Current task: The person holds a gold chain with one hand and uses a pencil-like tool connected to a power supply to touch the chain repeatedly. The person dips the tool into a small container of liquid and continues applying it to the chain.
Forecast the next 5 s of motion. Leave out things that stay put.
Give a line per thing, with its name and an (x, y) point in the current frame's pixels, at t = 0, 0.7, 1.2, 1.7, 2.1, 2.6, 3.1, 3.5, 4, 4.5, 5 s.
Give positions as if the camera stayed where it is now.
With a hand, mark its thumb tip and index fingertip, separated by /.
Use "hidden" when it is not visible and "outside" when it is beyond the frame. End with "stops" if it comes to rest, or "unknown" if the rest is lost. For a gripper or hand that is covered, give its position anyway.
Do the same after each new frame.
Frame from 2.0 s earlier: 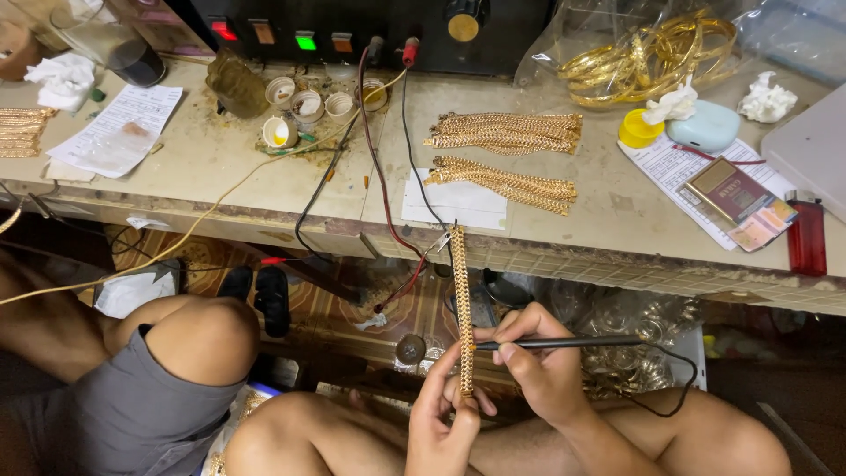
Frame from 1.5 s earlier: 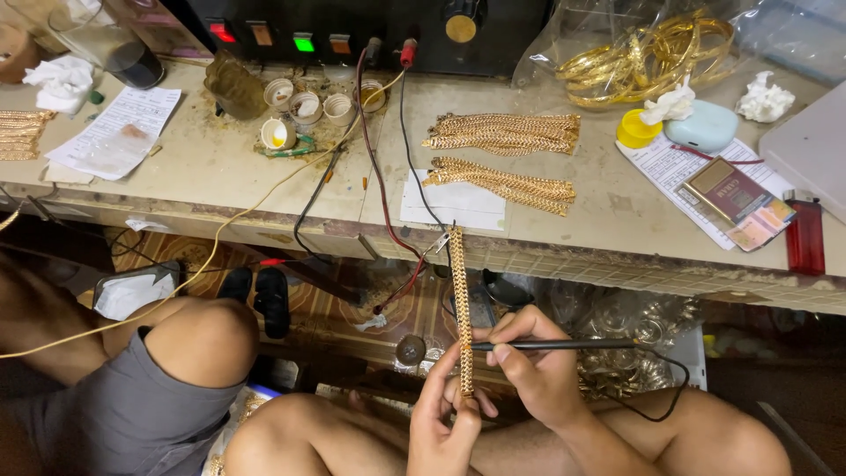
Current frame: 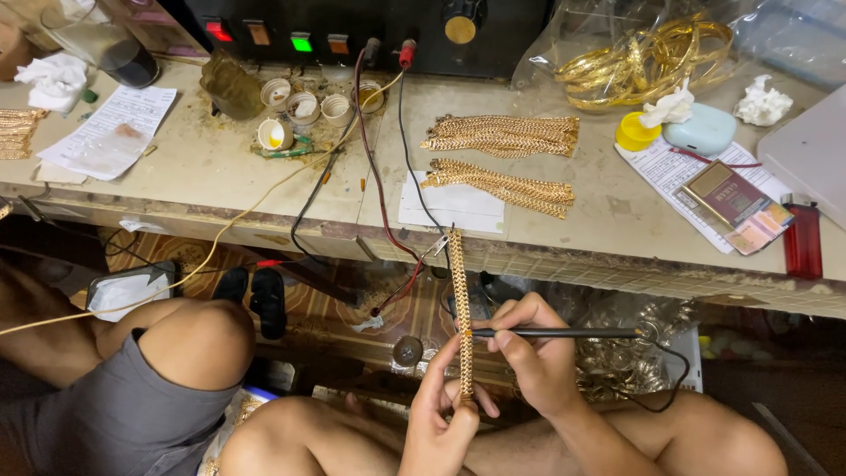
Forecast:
black wired plating pen: (555, 332) (555, 334) (553, 335) (555, 317) stops
right hand: (500, 330)/(500, 333) (500, 330)/(500, 333) (496, 331)/(497, 336) (498, 314)/(498, 316) (495, 314)/(497, 319) (495, 314)/(496, 319) (498, 316)/(497, 322) (494, 315)/(496, 319) (494, 315)/(495, 320) (499, 308)/(500, 311) (496, 305)/(496, 309)

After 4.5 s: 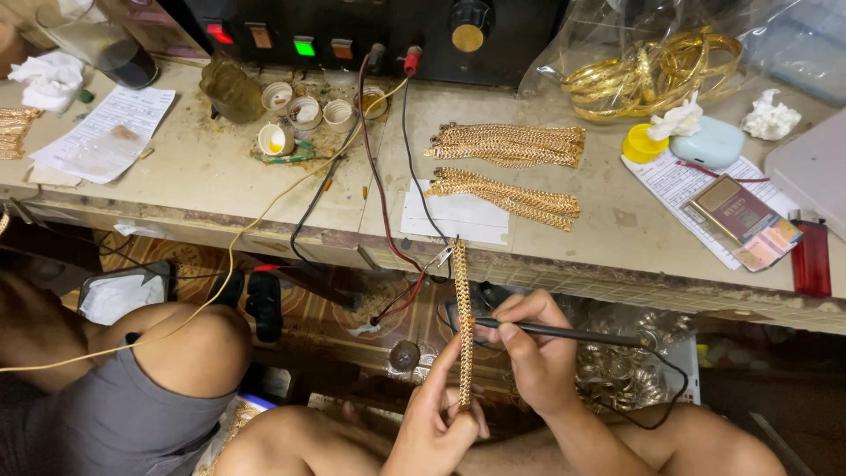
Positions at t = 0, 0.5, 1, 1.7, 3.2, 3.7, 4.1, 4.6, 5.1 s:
right hand: (504, 322)/(504, 325) (500, 319)/(500, 322) (500, 321)/(502, 322) (499, 323)/(500, 325) (495, 315)/(495, 313) (500, 315)/(501, 312) (501, 315)/(501, 312) (502, 310)/(502, 299) (495, 309)/(496, 298)

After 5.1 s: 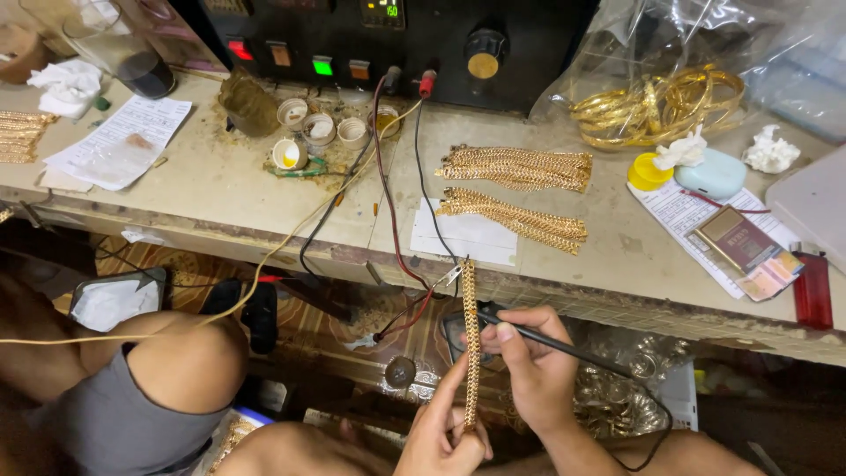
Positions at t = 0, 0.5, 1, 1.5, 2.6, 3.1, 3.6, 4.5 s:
gold link chain: (473, 342) (473, 344) (473, 344) (471, 342) (458, 325) (465, 323) (461, 327) (461, 329)
black wired plating pen: (554, 344) (554, 344) (553, 345) (553, 346) (546, 287) (547, 289) (544, 290) (398, 130)
left hand: (473, 437)/(472, 342) (470, 438)/(471, 344) (470, 436)/(470, 342) (472, 436)/(472, 338) (414, 411)/(416, 420) (423, 415)/(425, 413) (424, 416)/(425, 418) (431, 398)/(436, 400)
right hand: (501, 329)/(502, 318) (503, 330)/(504, 320) (499, 331)/(500, 319) (497, 331)/(496, 321) (488, 297)/(485, 289) (492, 298)/(486, 289) (490, 299)/(481, 292) (364, 143)/(362, 132)

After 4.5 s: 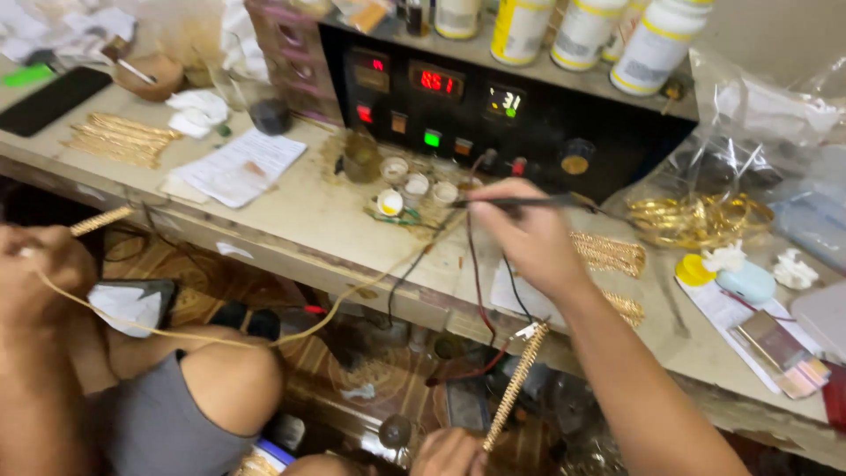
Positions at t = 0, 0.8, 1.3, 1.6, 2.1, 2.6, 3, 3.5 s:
black wired plating pen: (513, 202) (450, 171) (626, 342) (614, 348) stops
left hand: (480, 449)/(485, 453) (46, 233)/(48, 248) unknown
right hand: (484, 208)/(479, 198) (420, 186)/(413, 184) (575, 335)/(569, 330) (562, 348)/(562, 352) stops

